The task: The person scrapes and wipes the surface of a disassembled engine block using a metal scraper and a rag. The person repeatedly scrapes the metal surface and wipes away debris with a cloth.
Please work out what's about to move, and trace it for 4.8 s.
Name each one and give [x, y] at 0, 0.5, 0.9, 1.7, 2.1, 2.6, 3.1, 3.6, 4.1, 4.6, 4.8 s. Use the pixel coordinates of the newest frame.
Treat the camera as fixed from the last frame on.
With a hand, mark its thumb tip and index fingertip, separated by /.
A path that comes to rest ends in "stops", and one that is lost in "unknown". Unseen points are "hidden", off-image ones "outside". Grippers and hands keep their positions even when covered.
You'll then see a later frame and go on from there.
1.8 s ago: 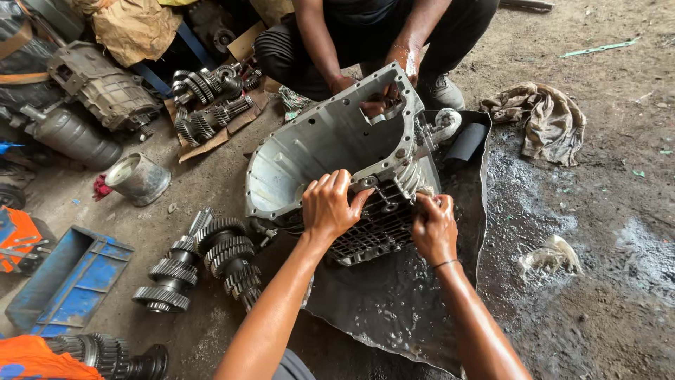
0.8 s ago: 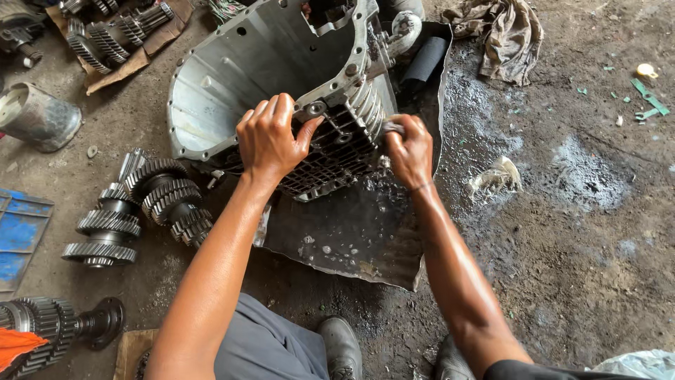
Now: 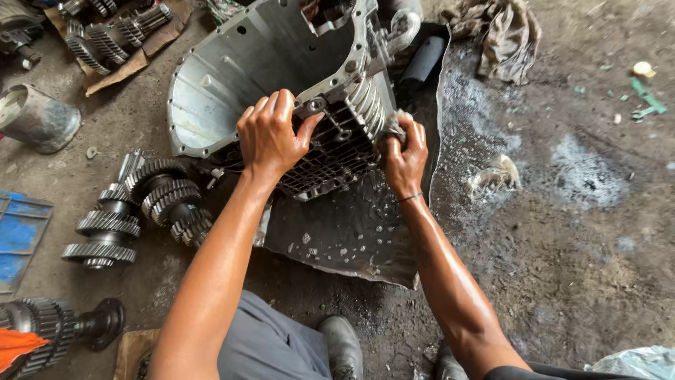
dirty grey wad of rag: [394, 127] [403, 125] [392, 95] [385, 126] [391, 117] [383, 180] [403, 198] stops
yellow-handled scraping brush: hidden hidden hidden hidden hidden hidden hidden hidden [343, 223] [358, 199] [365, 226]
grey metal engine housing: [288, 88] [289, 90] [294, 83] [291, 81] [289, 82] [287, 88] [283, 75] [286, 80] stops
left hand: [320, 116]/[290, 112] [320, 117]/[288, 115] [323, 119]/[292, 119] [326, 110]/[297, 105] [326, 110]/[297, 106] [330, 110]/[299, 104] [330, 109]/[299, 103] [332, 110]/[301, 105] [334, 106]/[303, 100] [331, 104]/[298, 98] [334, 104]/[302, 93]
right hand: [392, 136]/[392, 121] [398, 128]/[395, 120] [392, 116]/[389, 93] [380, 133]/[382, 123] [385, 131]/[389, 114] [382, 186]/[395, 189] [338, 246]/[340, 219] [337, 247]/[334, 239] [348, 227]/[345, 207] [364, 215]/[363, 206] [363, 232]/[356, 228]

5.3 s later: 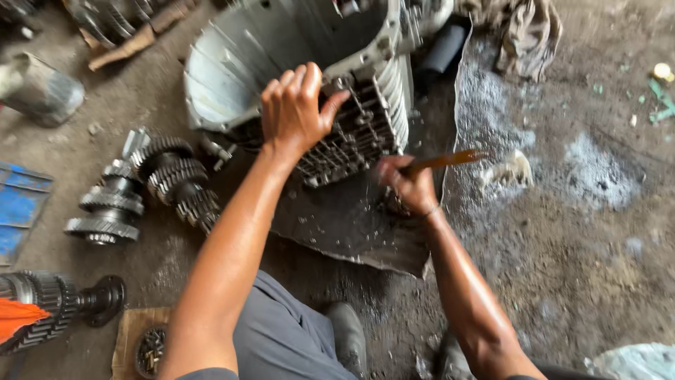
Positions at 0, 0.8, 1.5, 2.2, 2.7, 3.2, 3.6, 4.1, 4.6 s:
yellow-handled scraping brush: [432, 164] [458, 73] [460, 66] [449, 72] [446, 73] [447, 73] [445, 75] [448, 73] [446, 68]
grey metal engine housing: [304, 72] [301, 81] [289, 99] [287, 107] [284, 108] [282, 110] [281, 112] [282, 109] [277, 100]
left hand: [351, 95]/[316, 86] [348, 94]/[317, 87] [351, 95]/[319, 71] [359, 94]/[335, 81] [353, 93]/[330, 79] unknown
right hand: [387, 169]/[384, 171] [421, 89]/[419, 88] [416, 88]/[420, 89] [419, 89]/[420, 91] [420, 89]/[420, 95] [423, 88]/[419, 95] [421, 89]/[425, 89] [420, 87]/[422, 92] [420, 83]/[421, 91]

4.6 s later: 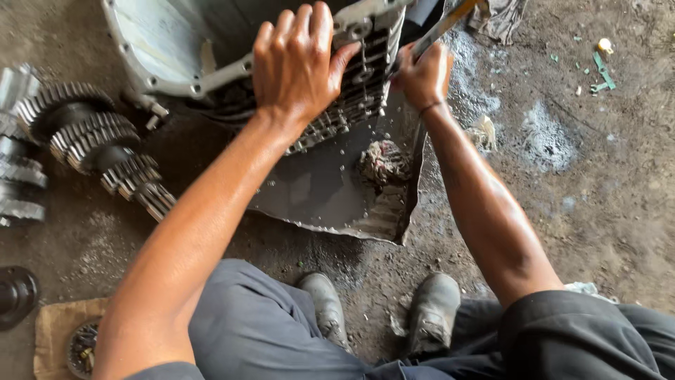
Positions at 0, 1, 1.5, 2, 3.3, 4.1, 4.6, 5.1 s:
dirty grey wad of rag: [384, 163] [384, 163] [384, 163] [384, 163] [402, 70] [405, 74] [417, 73] [429, 59]
yellow-handled scraping brush: [440, 28] [439, 29] [446, 29] [394, 141] hidden hidden hidden hidden
grey metal engine housing: [258, 44] [269, 42] [275, 29] [293, 10] [289, 7] outside outside outside
left hand: [356, 45]/[319, 12] [358, 49]/[321, 29] [358, 51]/[321, 36] [355, 49]/[318, 39] [355, 43]/[316, 35] [353, 42]/[312, 34] stops
right hand: [409, 43]/[409, 52] [408, 53]/[404, 61] [407, 51]/[401, 67] [361, 170]/[366, 175] [395, 82]/[391, 70] [387, 98]/[383, 73] [387, 96]/[384, 81] [395, 79]/[395, 62]

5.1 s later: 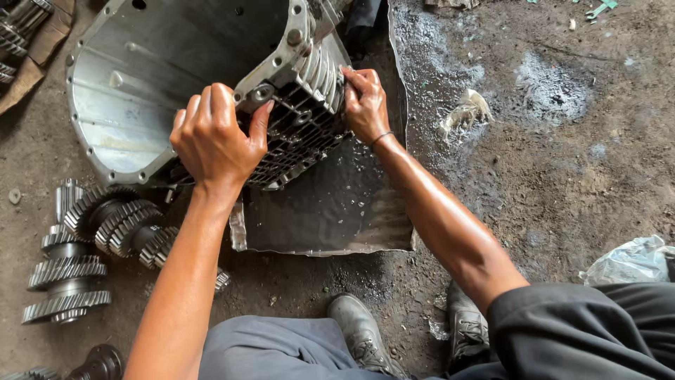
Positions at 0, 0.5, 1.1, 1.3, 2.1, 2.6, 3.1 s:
dirty grey wad of rag: [346, 80] [378, 138] [383, 164] stops
yellow-handled scraping brush: hidden hidden hidden [353, 161] [348, 171] [382, 34] [377, 40]
grey metal engine housing: [213, 79] [235, 80] [223, 88] [218, 93] [217, 81] [224, 75] [219, 81]
right hand: [352, 90]/[347, 75] [370, 159]/[371, 147] [345, 219]/[339, 213] [356, 196]/[357, 188] [372, 185]/[366, 183] [363, 64]/[376, 63] [351, 70]/[358, 71]

